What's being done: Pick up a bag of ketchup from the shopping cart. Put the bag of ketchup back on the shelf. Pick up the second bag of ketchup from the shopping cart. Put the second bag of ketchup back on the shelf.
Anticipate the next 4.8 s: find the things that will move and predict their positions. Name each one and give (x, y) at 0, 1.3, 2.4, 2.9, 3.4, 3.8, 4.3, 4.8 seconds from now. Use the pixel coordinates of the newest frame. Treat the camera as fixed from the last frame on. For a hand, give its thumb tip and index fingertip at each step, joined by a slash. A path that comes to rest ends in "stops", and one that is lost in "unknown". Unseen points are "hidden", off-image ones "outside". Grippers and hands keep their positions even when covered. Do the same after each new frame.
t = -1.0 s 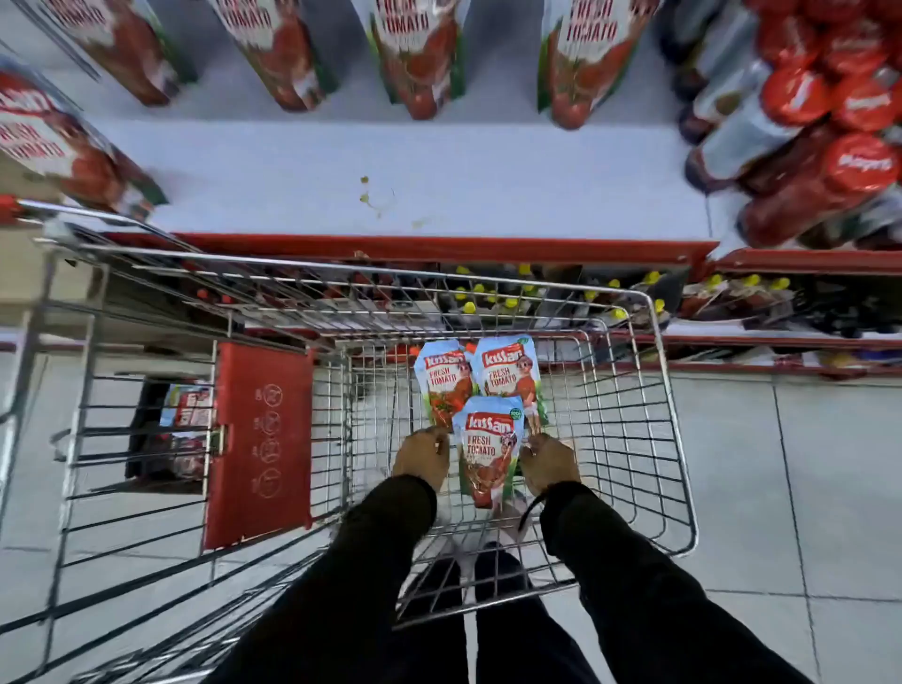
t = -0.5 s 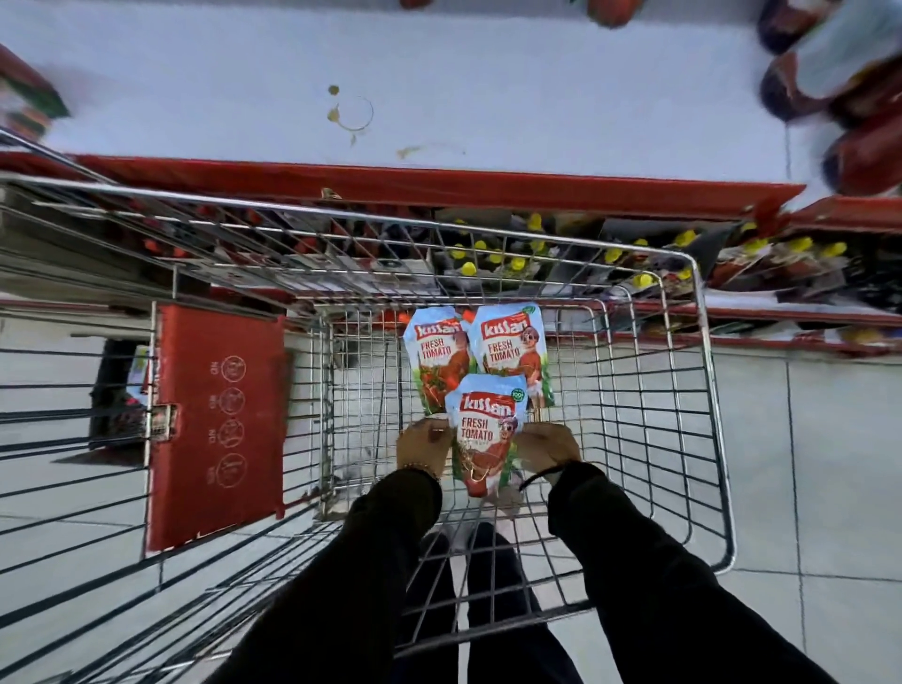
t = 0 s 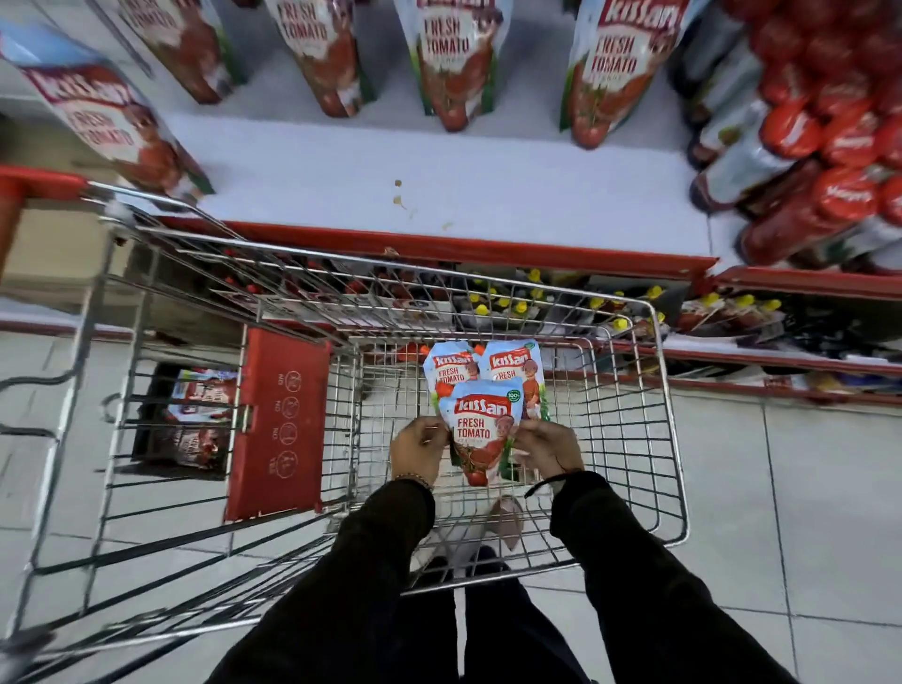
Kissan ketchup pouch: (481, 427) (307, 170) (282, 170) stops
Kissan ketchup pouch: (450, 371) (450, 371) (450, 371) (450, 371) (451, 386) (442, 386) (460, 340) (466, 174)
left hand: (442, 434)/(445, 433) (220, 160)/(220, 149) (377, 339)/(376, 320) (420, 398)/(415, 394) (427, 407)/(431, 404) (413, 414)/(416, 404) (420, 357)/(418, 350) (404, 172)/(402, 165)
right hand: (518, 438)/(509, 435) (322, 164)/(323, 164) (438, 334)/(446, 321) (480, 391)/(481, 408) (481, 394)/(482, 391) (477, 391)/(474, 392) (507, 352)/(508, 344) (520, 182)/(525, 183)

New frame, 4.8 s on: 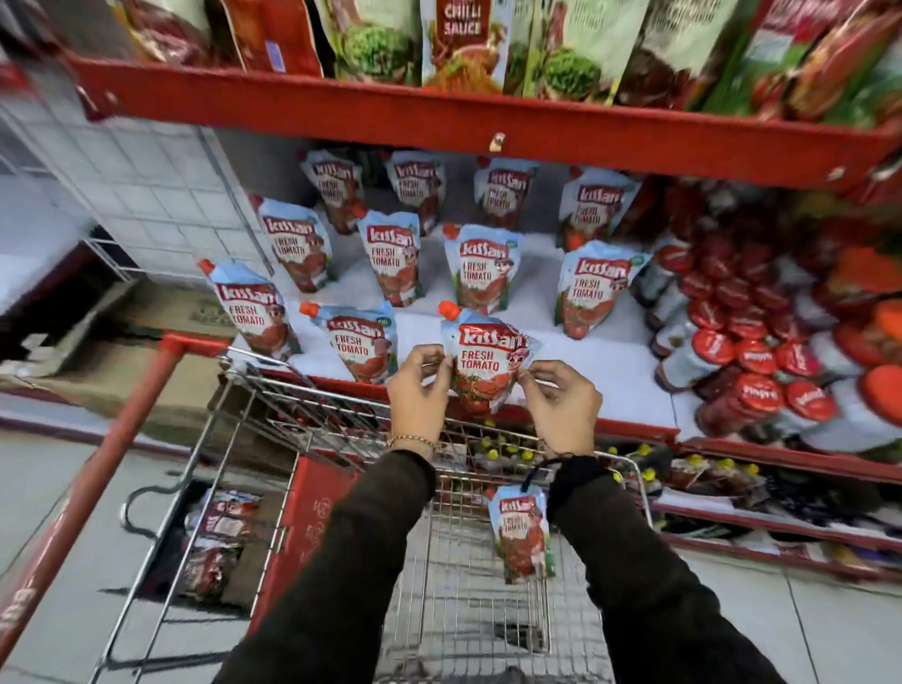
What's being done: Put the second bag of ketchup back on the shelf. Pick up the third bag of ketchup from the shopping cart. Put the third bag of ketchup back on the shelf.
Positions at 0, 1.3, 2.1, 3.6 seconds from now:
Kissan ketchup pouch: (486, 361) (466, 359) stops
Kissan ketchup pouch: (520, 532) (520, 532) (520, 533) (609, 368)
left hand: (445, 360)/(444, 355) (488, 483)/(486, 470) (500, 539)/(500, 543) (575, 364)/(573, 360)
right hand: (523, 373)/(526, 373) (544, 495)/(546, 485) (552, 535)/(548, 533) (652, 383)/(654, 380)

